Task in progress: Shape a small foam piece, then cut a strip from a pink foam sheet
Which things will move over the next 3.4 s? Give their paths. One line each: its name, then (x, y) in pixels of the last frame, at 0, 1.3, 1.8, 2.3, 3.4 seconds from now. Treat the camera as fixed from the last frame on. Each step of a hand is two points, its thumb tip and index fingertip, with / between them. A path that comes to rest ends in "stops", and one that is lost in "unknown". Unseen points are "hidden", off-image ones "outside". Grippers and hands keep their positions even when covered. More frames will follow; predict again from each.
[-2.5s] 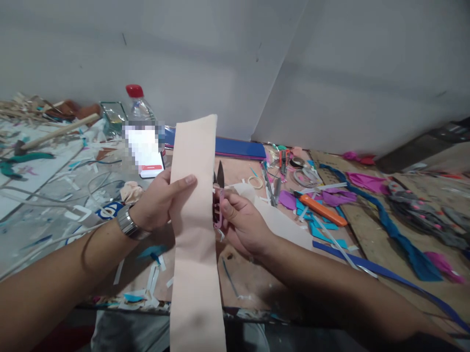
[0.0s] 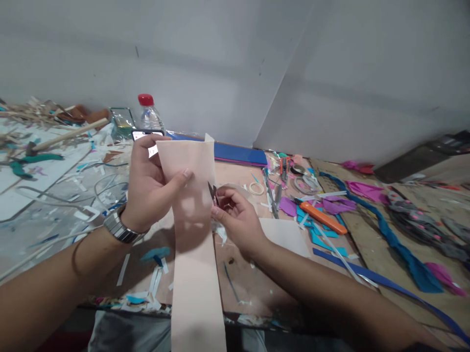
long pale pink foam sheet: (195, 240) (193, 243) (192, 244) (190, 246) (202, 234)
small pink-handled scissors: (214, 198) (209, 203) (211, 200) (215, 198) (230, 192)
right hand: (211, 208)/(215, 196) (209, 212)/(207, 202) (212, 210)/(209, 201) (214, 208)/(212, 198) (229, 198)/(226, 189)

